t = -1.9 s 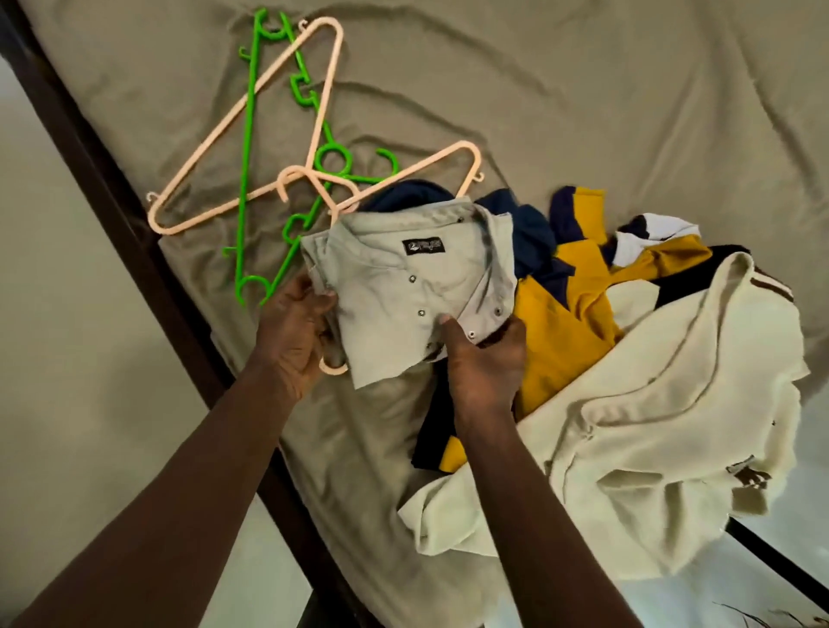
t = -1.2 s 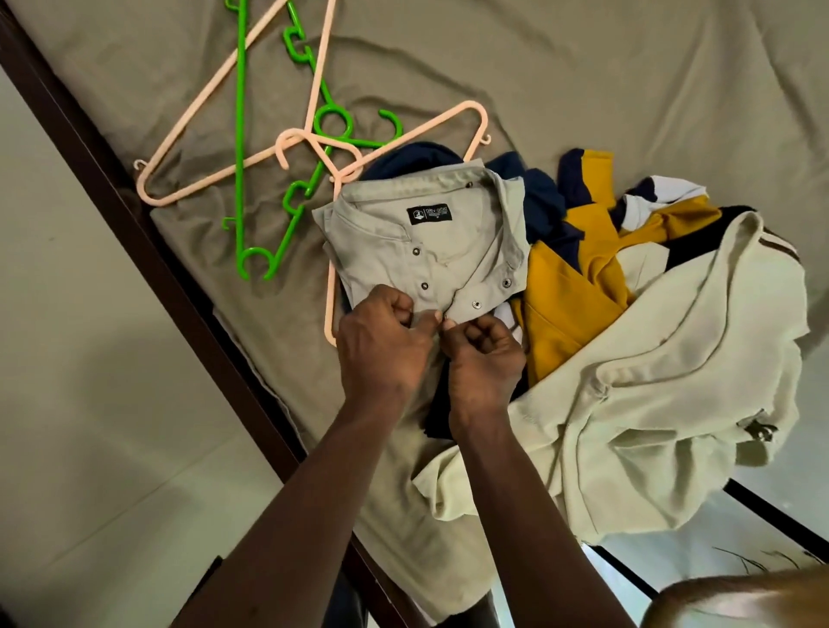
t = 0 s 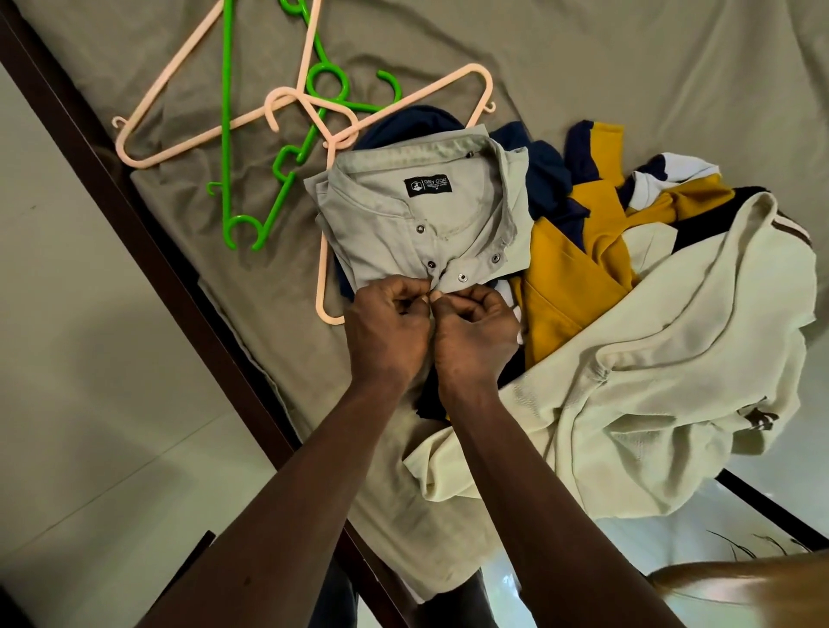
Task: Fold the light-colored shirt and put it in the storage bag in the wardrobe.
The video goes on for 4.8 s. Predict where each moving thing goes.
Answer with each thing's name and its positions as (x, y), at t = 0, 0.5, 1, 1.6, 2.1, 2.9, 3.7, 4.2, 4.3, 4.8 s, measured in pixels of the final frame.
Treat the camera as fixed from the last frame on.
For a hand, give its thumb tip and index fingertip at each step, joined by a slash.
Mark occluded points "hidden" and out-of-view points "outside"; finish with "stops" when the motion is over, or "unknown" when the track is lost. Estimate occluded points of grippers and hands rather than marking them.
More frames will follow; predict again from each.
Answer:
light grey buttoned shirt: (421, 223) (443, 224) (443, 229) (440, 226) (439, 225) (443, 215) (445, 209) (417, 221) (417, 221) (422, 229)
left hand: (424, 295)/(428, 283) (425, 273)/(435, 251) (426, 251)/(426, 240) (432, 251)/(425, 238) (428, 254)/(433, 246) (427, 221)/(427, 207) (413, 214)/(424, 197) (369, 204)/(347, 193) (342, 166)/(344, 143) (261, 161)/(261, 167)
right hand: (441, 295)/(454, 291) (461, 269)/(457, 297) (441, 261)/(444, 263) (437, 264)/(433, 264) (459, 242)/(456, 257) (444, 237)/(444, 227) (417, 243)/(414, 246) (433, 236)/(450, 207) (448, 223)/(465, 196) (516, 161)/(520, 176)

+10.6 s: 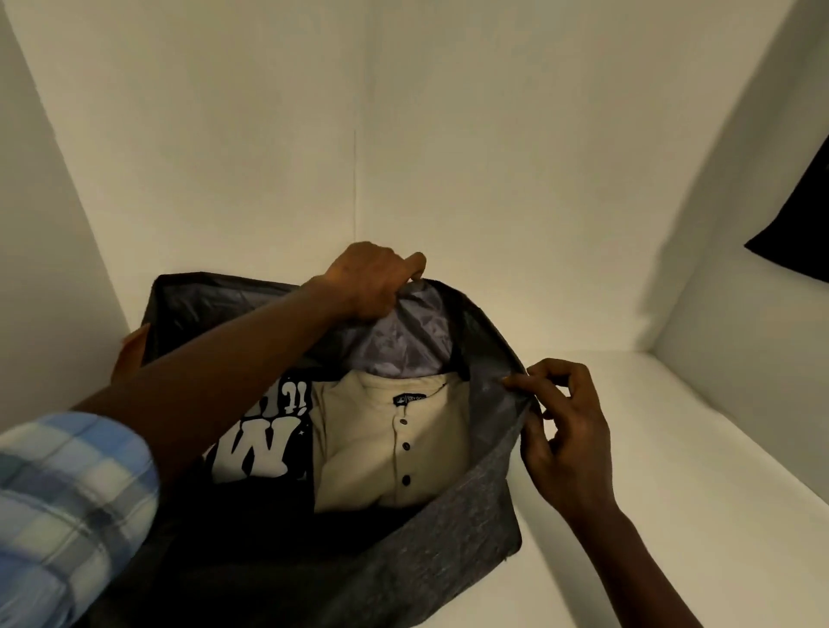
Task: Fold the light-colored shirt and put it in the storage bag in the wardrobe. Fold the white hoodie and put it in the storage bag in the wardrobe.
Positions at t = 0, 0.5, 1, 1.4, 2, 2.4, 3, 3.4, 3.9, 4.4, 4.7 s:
dark grey fabric storage bag: (317, 479) (293, 490) (297, 528) (288, 521) (254, 495) (214, 572) hidden hidden hidden hidden hidden
left hand: (401, 291)/(411, 270) (336, 270)/(328, 260) (254, 435)/(222, 474) (97, 509)/(172, 474) (79, 584)/(103, 466) outside unknown
right hand: (531, 409)/(511, 377) (410, 491)/(415, 443) (356, 429)/(396, 466) (436, 356)/(458, 414) (305, 542)/(369, 493) (365, 550)/(388, 457) unknown

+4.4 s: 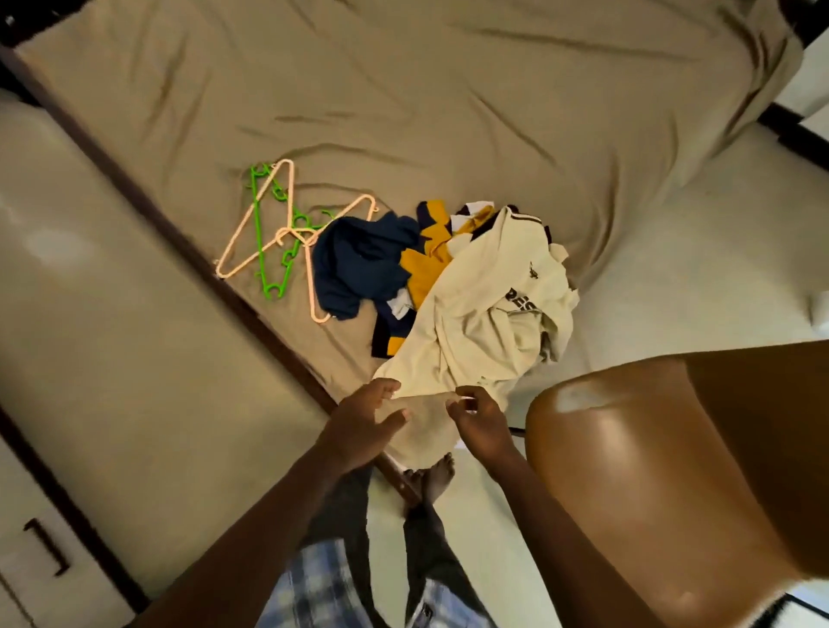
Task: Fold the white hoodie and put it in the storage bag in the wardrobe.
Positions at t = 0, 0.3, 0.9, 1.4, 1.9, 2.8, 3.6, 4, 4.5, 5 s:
cream top with dark sleeve stripes: (479, 304) (479, 304) (476, 283) (417, 235) (305, 265) (258, 301) (318, 386) (333, 379) (350, 374) (342, 345)
left hand: (406, 411)/(399, 385) (437, 340)/(425, 320) (434, 273)/(416, 289) (317, 147)/(313, 132) (89, 111)/(84, 99) outside (105, 225)/(103, 251) (158, 263)/(152, 275) (164, 255)/(147, 275) (198, 242)/(192, 233)
right hand: (448, 401)/(455, 391) (468, 338)/(481, 331) (417, 314)/(442, 292) (419, 282)/(425, 262) (438, 312)/(438, 313) (303, 394)/(315, 390) (459, 386)/(464, 369) (450, 388)/(448, 362) (497, 317)/(495, 304) (479, 314)/(489, 284)

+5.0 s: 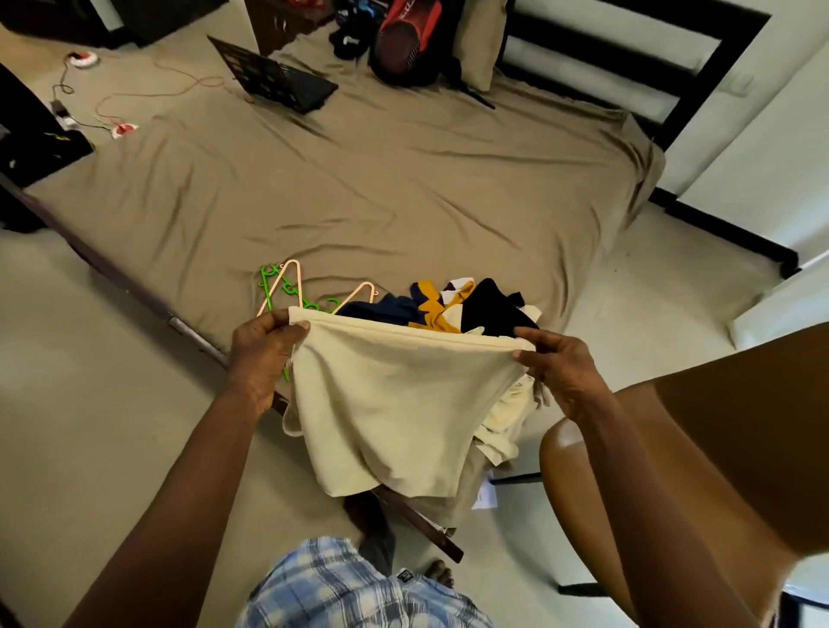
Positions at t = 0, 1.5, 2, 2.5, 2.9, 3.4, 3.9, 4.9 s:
cream top with dark sleeve stripes: (395, 401) (412, 373) (398, 361) (404, 362) (408, 363) (398, 348) (419, 375) (404, 360)
left hand: (307, 327)/(305, 320) (342, 332)/(340, 342) (331, 326)/(326, 329) (329, 318)/(321, 326) (336, 327)/(327, 325) (318, 314)/(318, 308) (366, 356)/(357, 360) (323, 375)/(313, 355)
right hand: (513, 356)/(514, 335) (444, 283)/(443, 274) (387, 266)/(390, 258) (396, 281)/(408, 268) (386, 288)/(386, 286) (394, 258)/(399, 262) (433, 305)/(441, 294) (383, 324)/(377, 318)

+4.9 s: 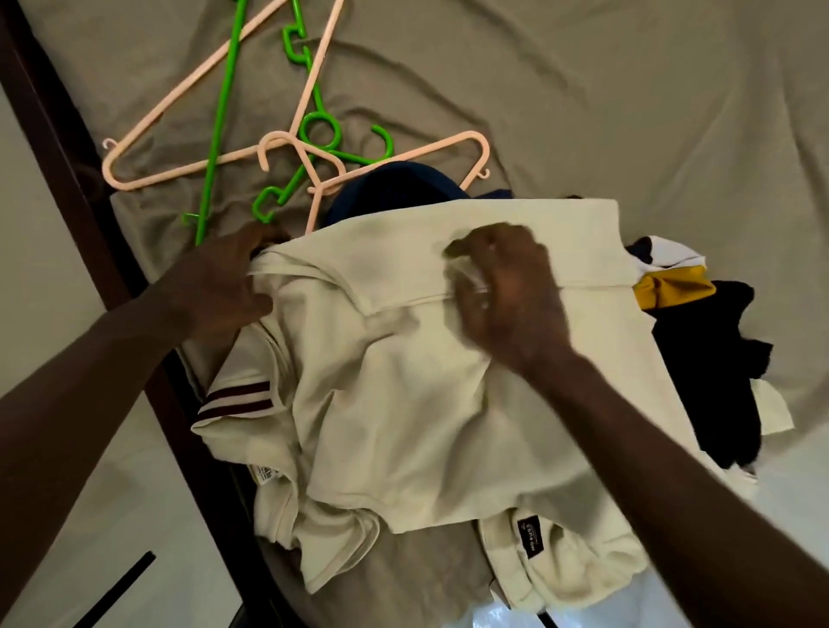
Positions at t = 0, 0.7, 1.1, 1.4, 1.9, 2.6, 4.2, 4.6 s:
cream top with dark sleeve stripes: (460, 382) (462, 380) (404, 397) (378, 400) (375, 398) (408, 413) (409, 388) (455, 428)
left hand: (275, 303)/(279, 243) (201, 378)/(199, 366) (128, 365)/(82, 317) (87, 347)/(80, 328) (62, 368)/(73, 358) (122, 384)/(75, 363) (393, 560)/(397, 529) (429, 591)/(430, 570)
right hand: (465, 277)/(457, 249) (370, 333)/(375, 290) (361, 312)/(367, 280) (394, 304)/(394, 283) (400, 315)/(397, 296) (361, 376)/(366, 340) (649, 483)/(642, 491) (762, 535)/(779, 563)

